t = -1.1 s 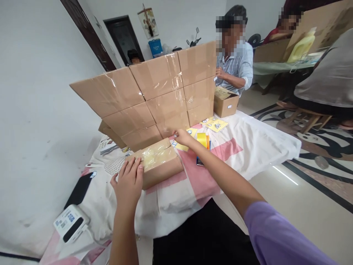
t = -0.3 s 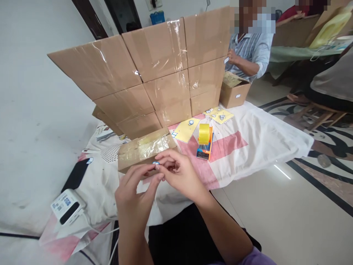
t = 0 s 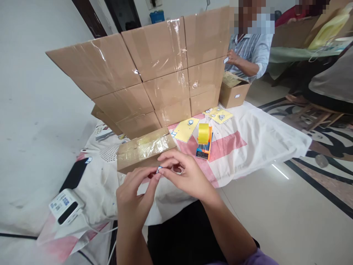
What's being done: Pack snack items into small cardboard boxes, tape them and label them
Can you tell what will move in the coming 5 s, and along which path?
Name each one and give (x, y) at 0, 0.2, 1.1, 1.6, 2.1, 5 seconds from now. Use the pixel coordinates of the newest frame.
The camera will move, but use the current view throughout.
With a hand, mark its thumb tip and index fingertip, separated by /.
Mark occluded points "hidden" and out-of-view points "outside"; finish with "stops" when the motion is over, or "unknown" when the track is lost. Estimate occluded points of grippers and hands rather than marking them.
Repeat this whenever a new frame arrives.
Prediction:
small white and blue label sticker: (159, 169) (158, 170) (156, 166) (176, 156) (173, 145) hidden
left hand: (157, 175)/(158, 170) (150, 171)/(152, 173) (152, 170)/(154, 167) (167, 171)/(168, 158) (140, 158)/(139, 151) (109, 147)/(115, 150)
right hand: (159, 171)/(157, 163) (165, 170)/(161, 163) (177, 123)/(178, 123) (177, 153)/(179, 157) (171, 144)/(173, 148) unknown

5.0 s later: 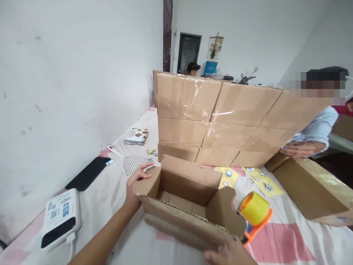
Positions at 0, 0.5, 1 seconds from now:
small cardboard box with loose flaps: (186, 204) (185, 207) (183, 210)
white and brown snack packet: (137, 135) (136, 132) (187, 208)
left hand: (147, 172)/(149, 176) (139, 135)/(135, 133) (170, 211)/(173, 194)

